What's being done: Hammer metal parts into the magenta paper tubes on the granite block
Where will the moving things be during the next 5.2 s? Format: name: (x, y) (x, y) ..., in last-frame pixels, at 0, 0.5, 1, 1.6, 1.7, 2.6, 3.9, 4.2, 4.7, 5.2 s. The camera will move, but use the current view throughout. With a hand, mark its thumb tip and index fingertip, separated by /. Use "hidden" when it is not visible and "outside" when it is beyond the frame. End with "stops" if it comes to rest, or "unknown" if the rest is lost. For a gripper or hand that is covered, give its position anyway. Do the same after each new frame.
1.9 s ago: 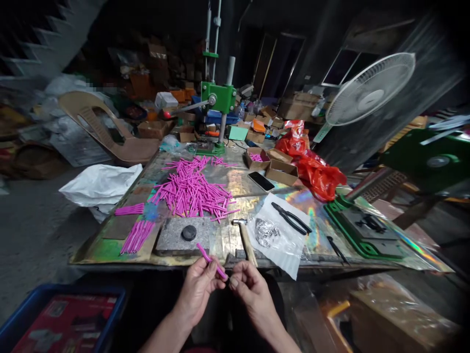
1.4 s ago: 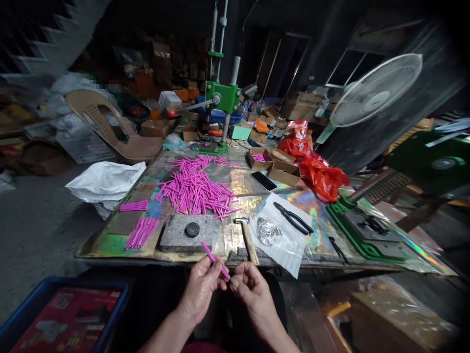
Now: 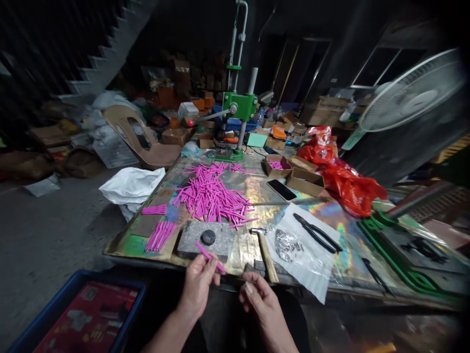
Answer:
wooden-handled hammer: (265, 252) (265, 252) (263, 249) (265, 239) (260, 235) (251, 203) (256, 248) (255, 247) (258, 256) (259, 253)
magenta paper tube: (211, 259) (199, 231) (200, 230) (208, 233) (209, 231) (210, 233) hidden hidden hidden hidden
left hand: (218, 256)/(217, 262) (204, 232)/(204, 234) (205, 235)/(207, 236) (209, 236)/(211, 244) (209, 236)/(212, 244) (208, 234)/(213, 242) (156, 239)/(159, 242) (155, 239)/(158, 241) (187, 230)/(192, 230) (194, 252)/(198, 255)
right hand: (247, 283)/(242, 280) (251, 287)/(248, 291) (269, 268)/(267, 273) (267, 253)/(269, 254) (261, 254)/(263, 249) (264, 243)/(253, 211) (260, 257)/(259, 249) (258, 262)/(258, 252) (257, 236)/(253, 234) (247, 219)/(250, 220)

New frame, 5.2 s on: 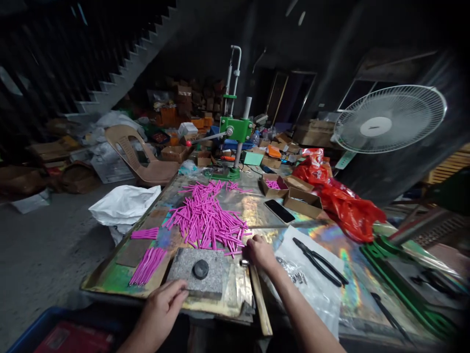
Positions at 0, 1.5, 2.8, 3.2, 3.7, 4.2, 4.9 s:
magenta paper tube: hidden (232, 319) (228, 322) (229, 326) (231, 324) (218, 315) (188, 263)
left hand: (184, 290)/(189, 294) (241, 316)/(235, 319) (234, 316)/(230, 319) (236, 320)/(231, 323) (241, 326)/(239, 328) (228, 315)/(225, 317) (194, 263)/(194, 266)
right hand: (246, 245)/(249, 246) (304, 286)/(298, 288) outside/(252, 348) outside/(252, 349) (252, 350)/(255, 331) (239, 332)/(242, 312) (251, 335)/(246, 329)

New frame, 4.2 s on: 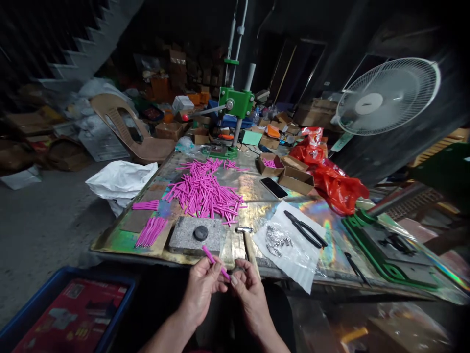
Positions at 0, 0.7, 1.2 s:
magenta paper tube: (216, 265) (188, 226) (191, 227)
left hand: (225, 263)/(222, 266) (194, 226)/(193, 229) (194, 229)/(196, 231)
right hand: (233, 275)/(235, 263) (243, 278)/(238, 276) (254, 272)/(249, 270)

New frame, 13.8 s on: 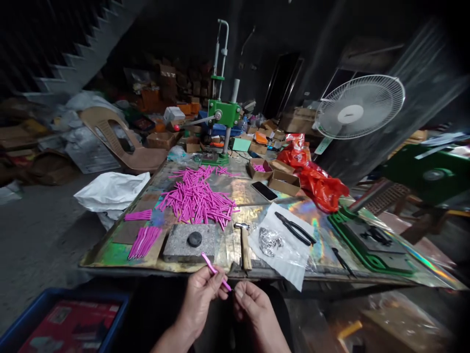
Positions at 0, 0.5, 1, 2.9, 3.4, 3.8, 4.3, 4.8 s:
wooden-handled hammer: (245, 245) (245, 245) (245, 245) (245, 245) (244, 240) (239, 231) (225, 211) (214, 227)
magenta paper tube: (216, 273) (219, 275) (217, 272) (186, 232) (194, 233) (195, 233) (196, 233) (199, 234)
left hand: (224, 272)/(225, 276) (228, 275)/(228, 279) (224, 271)/(226, 272) (190, 235)/(194, 237) (194, 236)/(197, 243) stops
right hand: (236, 287)/(239, 301) (236, 287)/(237, 302) (236, 285)/(236, 297) (246, 274)/(244, 287) (244, 250)/(245, 243) (241, 246)/(240, 235) (233, 240)/(223, 218) (232, 243)/(222, 224)

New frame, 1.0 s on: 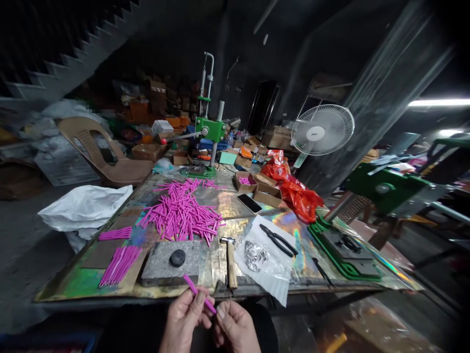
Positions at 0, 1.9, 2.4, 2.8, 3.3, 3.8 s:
wooden-handled hammer: (231, 261) (231, 261) (230, 256) (224, 248) (208, 228) (197, 245)
magenta paper tube: (200, 295) (168, 252) (178, 252) (178, 252) (179, 252) (183, 253)
left hand: (206, 293)/(210, 294) (172, 255)/(177, 256) (177, 255)/(180, 263) stops
right hand: (219, 308)/(220, 322) (231, 295)/(230, 309) (230, 267)/(231, 259) (225, 264)/(225, 252) (215, 258)/(206, 235) (215, 261)/(206, 241)

